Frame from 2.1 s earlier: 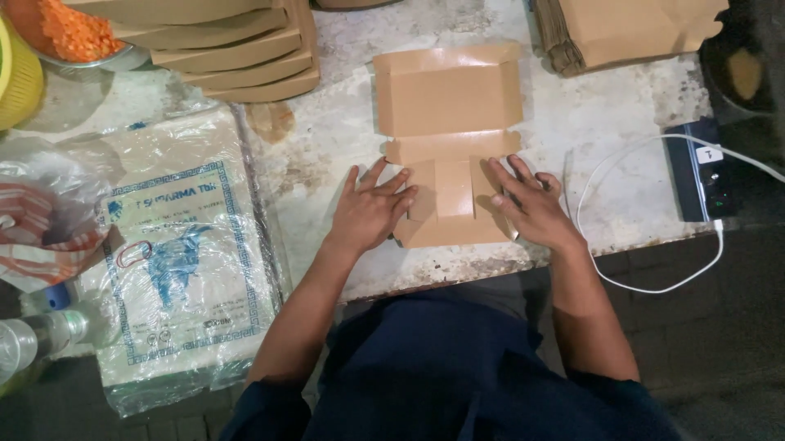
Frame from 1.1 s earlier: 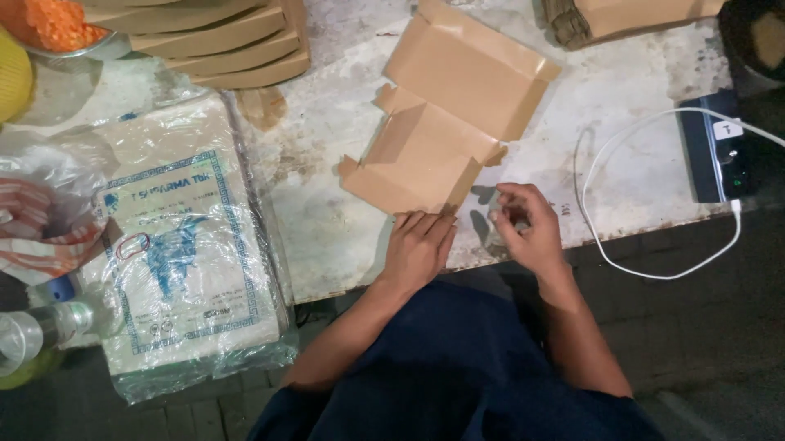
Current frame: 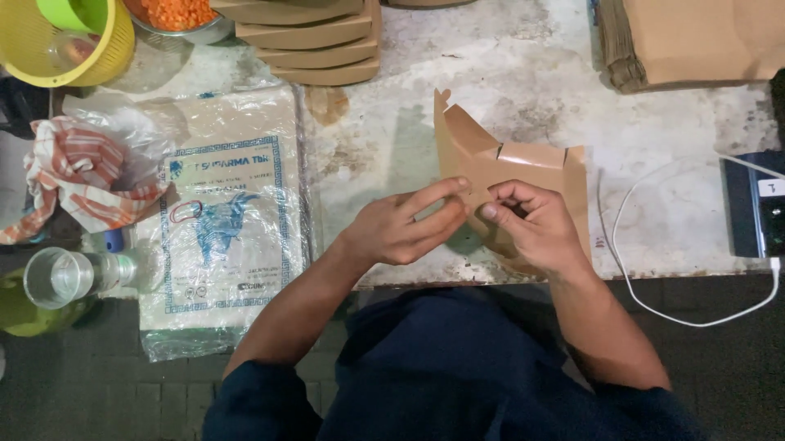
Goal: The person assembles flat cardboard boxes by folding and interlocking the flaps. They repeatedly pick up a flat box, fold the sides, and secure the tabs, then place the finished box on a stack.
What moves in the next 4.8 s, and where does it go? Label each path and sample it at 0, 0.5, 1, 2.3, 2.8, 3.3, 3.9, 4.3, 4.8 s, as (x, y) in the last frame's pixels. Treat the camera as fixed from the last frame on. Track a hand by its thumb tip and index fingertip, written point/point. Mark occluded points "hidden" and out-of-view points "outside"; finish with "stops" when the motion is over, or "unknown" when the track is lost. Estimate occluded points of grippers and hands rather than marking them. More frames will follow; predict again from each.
brown cardboard box: (509, 181) (508, 184) (538, 182) (543, 169) (543, 173) (539, 171) (521, 168) (475, 160) (480, 176)
left hand: (462, 213)/(469, 213) (465, 220)/(465, 220) (433, 205)/(418, 173) (475, 231)/(469, 194) (463, 208)/(456, 207) (470, 209)/(458, 209) (475, 208)/(467, 177) (489, 213)/(498, 194) (473, 232)/(475, 227)
right hand: (486, 208)/(485, 206) (470, 215)/(474, 188) (462, 231)/(464, 225) (495, 227)/(505, 190) (498, 222)/(499, 199) (486, 218)/(494, 205) (498, 230)/(495, 212) (499, 250)/(494, 226) (495, 235)/(490, 225)

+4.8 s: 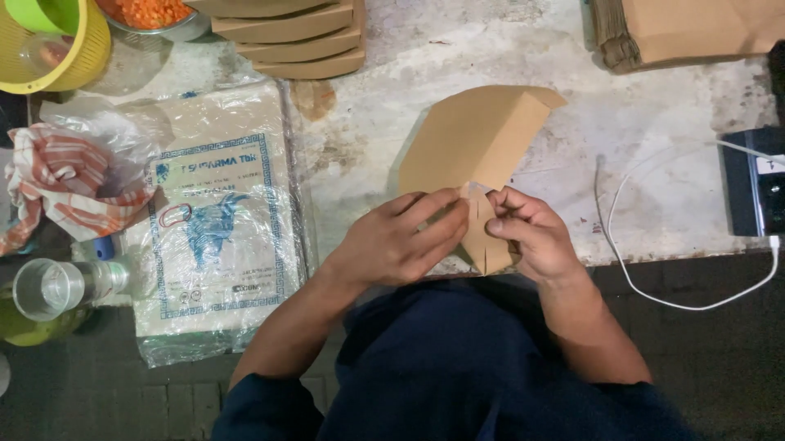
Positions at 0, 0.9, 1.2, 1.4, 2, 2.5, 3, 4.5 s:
brown cardboard box: (472, 165) (481, 180) (487, 214) (443, 194) (453, 147) (442, 167) (436, 184) (439, 189)
left hand: (465, 226)/(467, 220) (463, 236)/(418, 162) (430, 203)/(430, 181) (370, 175)/(379, 168) (400, 176)/(372, 148) (472, 197)/(480, 187) (457, 192)/(454, 201) (469, 211)/(460, 201)
right hand: (490, 224)/(486, 214) (463, 235)/(482, 217) (421, 261)/(431, 228) (484, 253)/(484, 248) (488, 199)/(536, 153) (488, 199)/(507, 167) (487, 195)/(472, 192) (463, 233)/(478, 184)

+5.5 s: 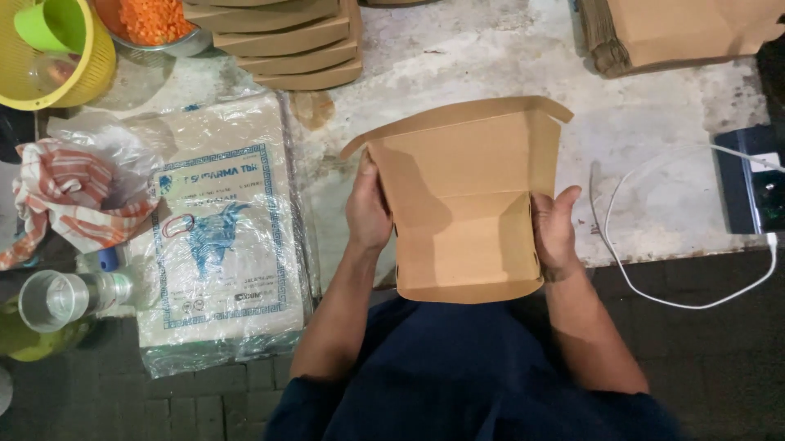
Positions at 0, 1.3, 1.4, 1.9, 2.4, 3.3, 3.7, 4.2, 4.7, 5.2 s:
brown cardboard box: (466, 200) (453, 194) (429, 191) (412, 188) (399, 174) (402, 227) (402, 209) (461, 203) (478, 184) (512, 164)
left hand: (372, 156)/(393, 137) (442, 187)/(422, 158) (480, 208)/(458, 189) (476, 208)/(469, 208) (454, 196)/(454, 199) (465, 215)/(469, 209) (461, 215)/(479, 202) (394, 176)/(379, 139) (446, 193)/(436, 154) (472, 211)/(472, 202)
right hand: (576, 186)/(492, 184) (509, 180)/(500, 172) (489, 203)/(484, 179) (470, 210)/(479, 166) (483, 210)/(486, 209) (476, 211)/(477, 203) (464, 215)/(473, 187) (538, 168)/(544, 145) (502, 235)/(482, 199) (492, 199)/(507, 195)

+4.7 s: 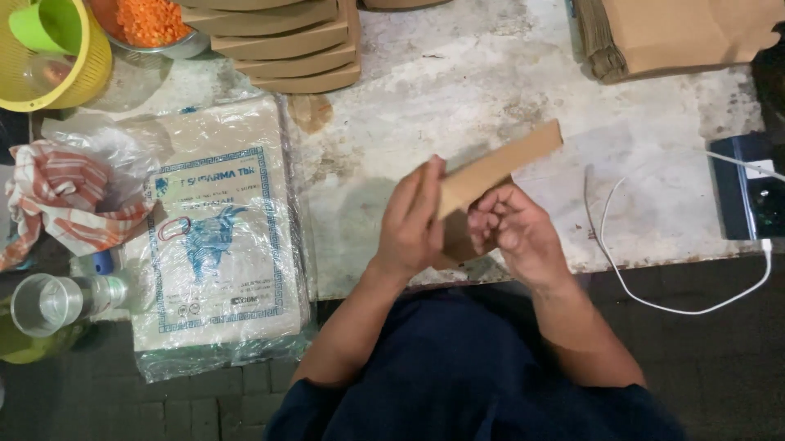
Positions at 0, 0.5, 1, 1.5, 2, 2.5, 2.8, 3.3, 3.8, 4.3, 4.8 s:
brown cardboard box: (478, 190) (513, 171) (526, 174) (526, 174) (527, 180) (528, 180) (525, 182) (529, 180) (515, 182) (445, 146) (458, 148)
left hand: (447, 198)/(437, 160) (473, 217)/(472, 209) (469, 215)/(471, 217) (469, 215)/(473, 216) (470, 213)/(472, 203) (475, 214)/(472, 211) (475, 219)/(473, 214) (477, 224)/(478, 213) (472, 216)/(469, 212) (384, 178)/(366, 161) (420, 196)/(410, 177)
right hand: (503, 242)/(482, 204) (492, 205)/(507, 201) (487, 212)/(497, 209) (480, 218)/(493, 207) (496, 211)/(491, 204) (486, 213)/(493, 204) (484, 215)/(493, 207) (481, 216)/(491, 212) (474, 230)/(477, 210) (485, 234)/(515, 186) (457, 220)/(474, 179)

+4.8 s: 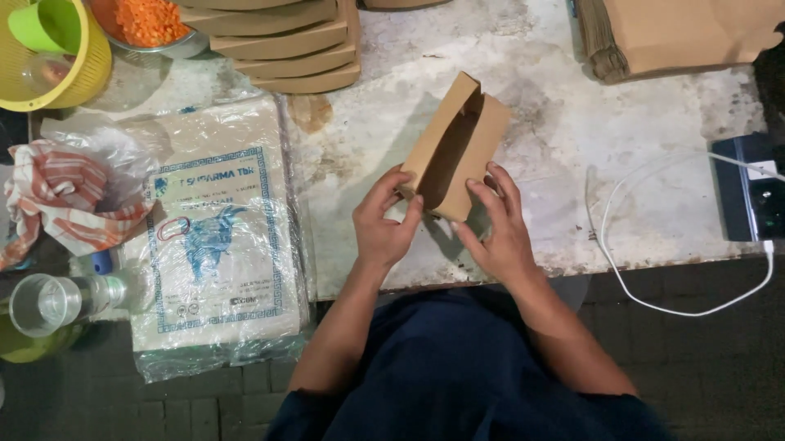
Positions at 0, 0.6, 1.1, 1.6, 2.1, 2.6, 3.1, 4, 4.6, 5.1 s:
brown cardboard box: (456, 147) (457, 148) (453, 147) (460, 144) (471, 140) outside outside outside stops
brown cardboard box: (689, 31) (689, 31) (689, 31) (689, 31) (689, 31) (689, 31) outside outside outside (488, 163)
left hand: (418, 195)/(408, 176) (429, 209)/(419, 192) (431, 212)/(424, 196) (446, 213)/(443, 203) (441, 201)/(427, 171) (155, 36)/outside outside (390, 193)/(384, 181) (414, 219)/(407, 203) (411, 194)/(398, 174)
right hand: (456, 220)/(472, 178) (465, 214)/(456, 191) (463, 212)/(449, 201) (461, 226)/(465, 198) (463, 243)/(495, 203) (557, 160)/(611, 107) (611, 65)/(625, 52) (657, 42)/(655, 46) (675, 27)/(673, 32) (524, 225)/(526, 216)

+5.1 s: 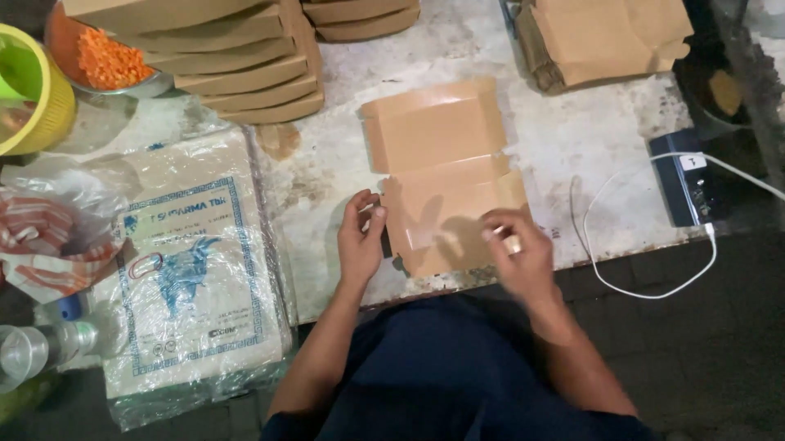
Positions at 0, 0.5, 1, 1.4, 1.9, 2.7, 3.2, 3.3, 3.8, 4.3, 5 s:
left hand: (379, 210)/(366, 193) (410, 231)/(416, 222) (399, 233)/(403, 218) (408, 239)/(401, 220) (408, 233)/(413, 221) (417, 241)/(411, 201) (388, 239)/(386, 213) (393, 257)/(393, 244) (406, 275)/(393, 258) (413, 271)/(418, 262) (411, 280)/(409, 267)
right hand: (486, 230)/(487, 222) (494, 215)/(480, 211) (492, 220)/(484, 201) (501, 220)/(490, 194) (498, 218)/(490, 196) (484, 227)/(475, 190) (527, 207)/(523, 188) (536, 225)/(534, 208) (495, 262)/(499, 250) (489, 267)/(486, 262) (495, 276)/(503, 255)

